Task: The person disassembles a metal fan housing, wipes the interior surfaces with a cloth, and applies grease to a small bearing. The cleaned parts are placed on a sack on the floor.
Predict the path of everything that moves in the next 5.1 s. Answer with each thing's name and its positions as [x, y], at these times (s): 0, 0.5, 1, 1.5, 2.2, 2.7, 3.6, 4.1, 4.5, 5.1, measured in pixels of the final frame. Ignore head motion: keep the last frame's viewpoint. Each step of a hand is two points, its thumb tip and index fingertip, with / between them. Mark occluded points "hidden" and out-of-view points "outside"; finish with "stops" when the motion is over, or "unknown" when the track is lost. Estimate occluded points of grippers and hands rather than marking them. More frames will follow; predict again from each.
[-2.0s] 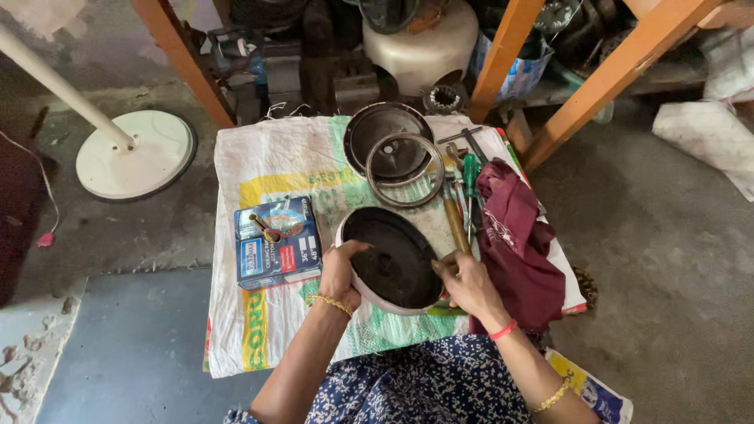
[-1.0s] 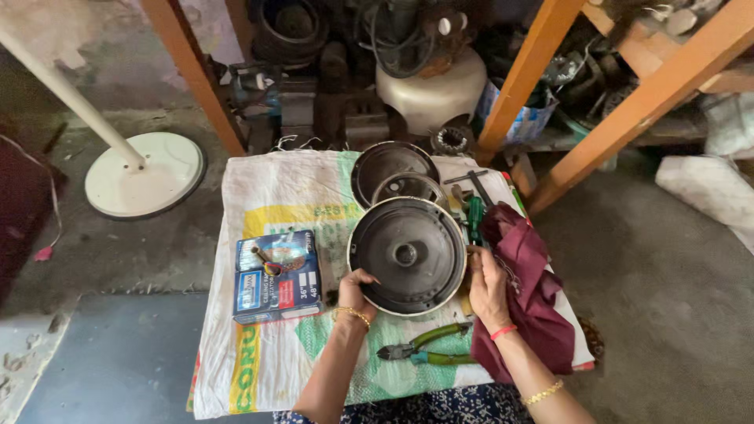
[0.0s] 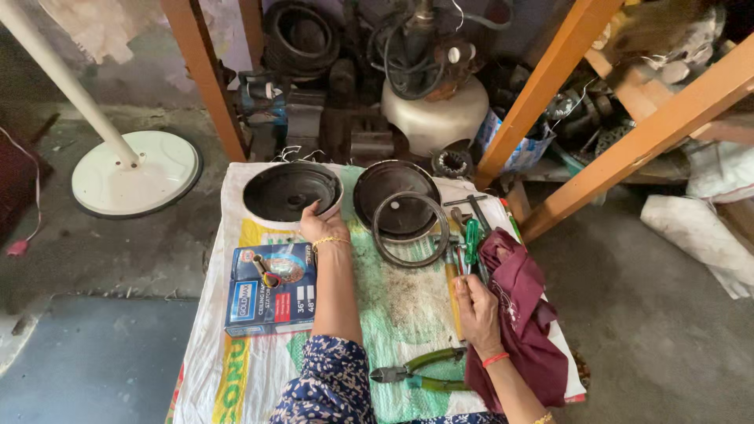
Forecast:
shallow ribbed fan cover with center hole: [396, 200] [396, 200] [396, 200] [399, 201] [396, 247] [400, 273] [398, 270] [403, 275] [395, 276] [402, 272]
metal ring: [410, 228] [413, 233] [444, 227] [505, 223] [503, 226] [398, 191] [385, 199] stops
maroon cloth: [521, 318] [521, 318] [521, 318] [521, 318] [521, 318] [521, 318] [521, 318] [505, 346] [449, 332] [463, 327]
left hand: [315, 203]/[314, 193] [396, 241]/[369, 233] [415, 237]/[403, 227] [383, 211]/[358, 224] [383, 261]/[375, 268] [381, 295]/[370, 301] [375, 283]/[362, 292] [380, 288]/[365, 274] [355, 262]/[356, 277] [354, 265]/[359, 271]
right hand: [460, 282]/[456, 287] [456, 285]/[457, 286] [448, 284]/[474, 259] [505, 230]/[515, 230] [503, 229]/[508, 225] [397, 200]/[408, 197] [424, 219]/[426, 207] [503, 252]/[510, 240] [411, 242]/[407, 225] [380, 277]/[374, 269]

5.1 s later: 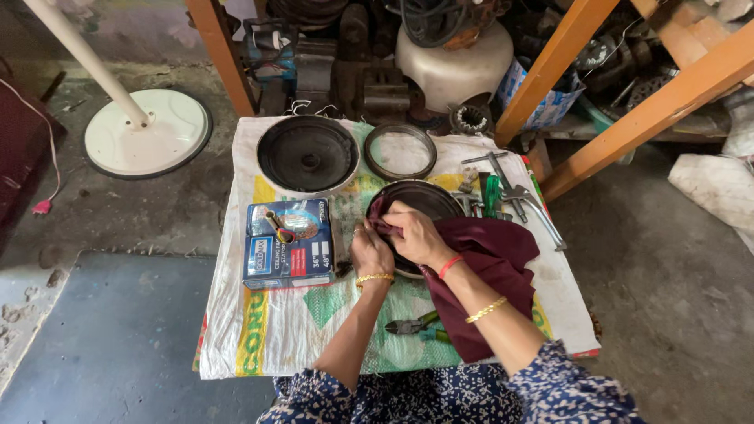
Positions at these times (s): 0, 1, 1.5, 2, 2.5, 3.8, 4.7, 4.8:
maroon cloth: [481, 271] [490, 266] [494, 269] [492, 284] [478, 291] [485, 295] [495, 294] [493, 300]
right hand: [393, 232]/[387, 224] [389, 233]/[381, 212] [395, 211]/[391, 207] [433, 209]/[433, 216] [408, 223]/[409, 211] [409, 255]/[394, 252] [461, 201]/[451, 195] [451, 211]/[442, 203]

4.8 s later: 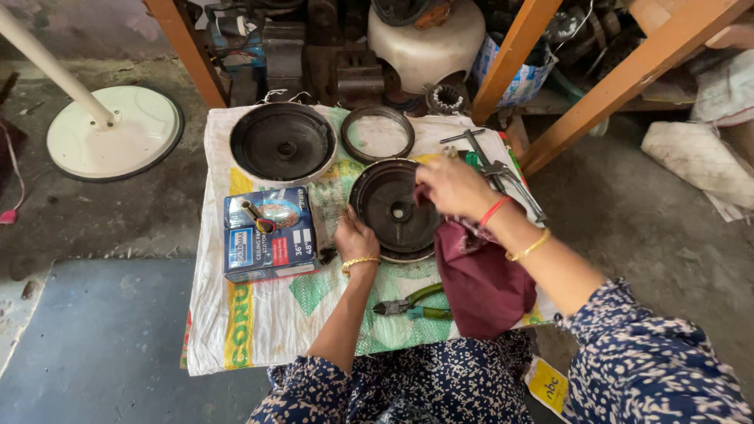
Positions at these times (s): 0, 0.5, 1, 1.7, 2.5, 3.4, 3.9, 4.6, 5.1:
maroon cloth: [481, 265] [494, 260] [487, 270] [484, 258] [493, 254] [479, 244] [486, 261] [482, 250] [493, 263]
right hand: [435, 188]/[426, 181] [431, 230]/[430, 223] [434, 246]/[419, 248] [454, 193]/[444, 190] [424, 239]/[427, 237] [387, 214]/[376, 200] [430, 237]/[416, 239] [400, 216]/[399, 189] [400, 238]/[413, 234]

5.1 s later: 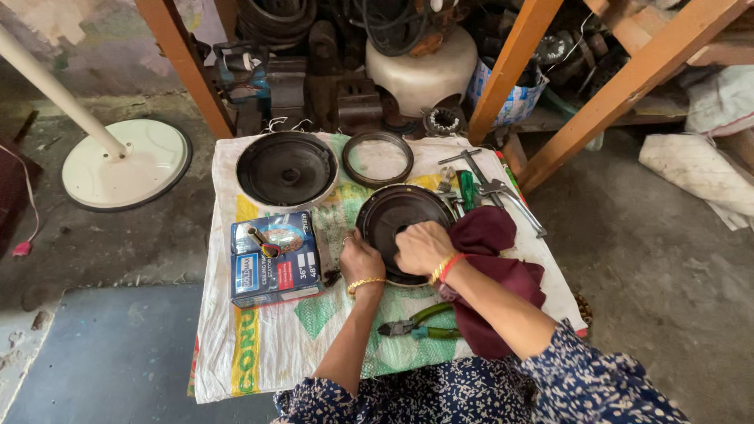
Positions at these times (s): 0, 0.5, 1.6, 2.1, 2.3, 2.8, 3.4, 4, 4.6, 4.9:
shallow ribbed fan cover with center hole: [405, 233] [405, 232] [407, 231] [407, 233] [408, 236] [401, 230] [390, 223] [395, 225] [410, 216] [406, 223]
maroon cloth: [495, 277] [469, 270] [496, 278] [491, 276] [488, 281] [488, 291] [469, 273] [438, 264] [481, 273] [455, 270]
left hand: [360, 236]/[359, 235] [361, 232]/[361, 234] [361, 234]/[361, 236] [422, 277]/[404, 244] [414, 275]/[413, 264] [416, 266]/[415, 257] [351, 173]/[366, 190] [378, 182]/[379, 204] [382, 172]/[384, 176] [394, 178]/[393, 179]
right hand: [402, 256]/[415, 252] [403, 202]/[410, 183] [411, 271]/[416, 265] [521, 221]/[511, 205] [511, 224]/[503, 213] [448, 238]/[451, 226] [482, 212]/[481, 189] [414, 143]/[416, 134] [403, 247]/[403, 227] [448, 190]/[448, 180]

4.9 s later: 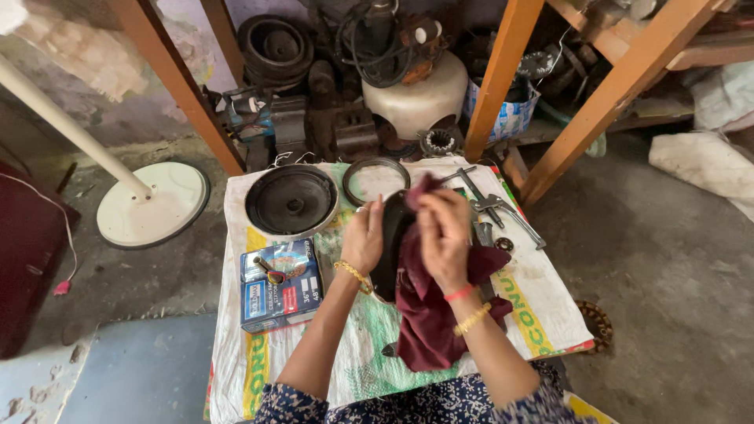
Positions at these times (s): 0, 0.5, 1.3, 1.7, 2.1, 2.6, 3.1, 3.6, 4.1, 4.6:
shallow ribbed fan cover with center hole: [392, 245] [379, 249] [391, 214] [386, 247] [383, 240] [383, 240] [383, 240] [381, 236] [384, 253] [388, 254]
maroon cloth: [438, 289] [432, 299] [488, 307] [569, 227] [438, 227] [445, 192] [494, 145] [458, 167] stops
left hand: [380, 203]/[382, 203] [360, 212]/[365, 213] [410, 225]/[392, 200] [421, 286]/[426, 255] [415, 218]/[434, 206] [440, 221]/[451, 222] [384, 308]/[379, 299] [378, 277]/[343, 255] [371, 291]/[331, 257] [370, 288]/[334, 256]
right hand: [426, 212]/[426, 202] [418, 217]/[420, 210] [530, 213]/[519, 217] [669, 146]/[610, 138] [475, 186]/[458, 179] [443, 169]/[445, 166] [492, 121]/[538, 125] [475, 165]/[500, 140] [421, 264]/[417, 251] [423, 286]/[395, 266]

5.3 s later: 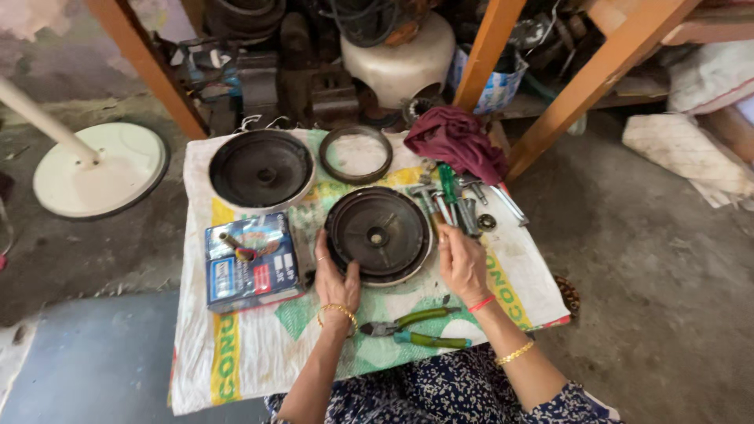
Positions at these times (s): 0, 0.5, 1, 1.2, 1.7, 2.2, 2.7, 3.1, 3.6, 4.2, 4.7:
small ball bearing: [487, 221] [487, 221] [487, 221] [487, 221] [486, 222] [487, 223] [424, 232] [400, 257] [404, 256] [389, 251] [387, 253]
yellow and blue grease pouch: [585, 398] [585, 398] [585, 398] [585, 398] [585, 398] [585, 398] [585, 398] [585, 398] [572, 399] [609, 378] [479, 253]
left hand: [352, 263]/[319, 230] [354, 261]/[319, 229] [352, 259]/[326, 230] [354, 260]/[328, 230] [398, 277]/[323, 220] [405, 284]/[331, 219] [397, 270]/[366, 225] [394, 278]/[383, 243] [409, 264]/[390, 235] [406, 269]/[395, 246] [412, 259]/[387, 230]
right hand: [445, 236]/[442, 227] [446, 236]/[445, 230] [442, 235]/[444, 229] [457, 232]/[460, 223] [486, 236]/[498, 213] [485, 231]/[493, 214] [426, 240]/[431, 212] [446, 266]/[450, 241] [547, 376]/[552, 352] [608, 362]/[611, 345] [473, 215]/[471, 212]

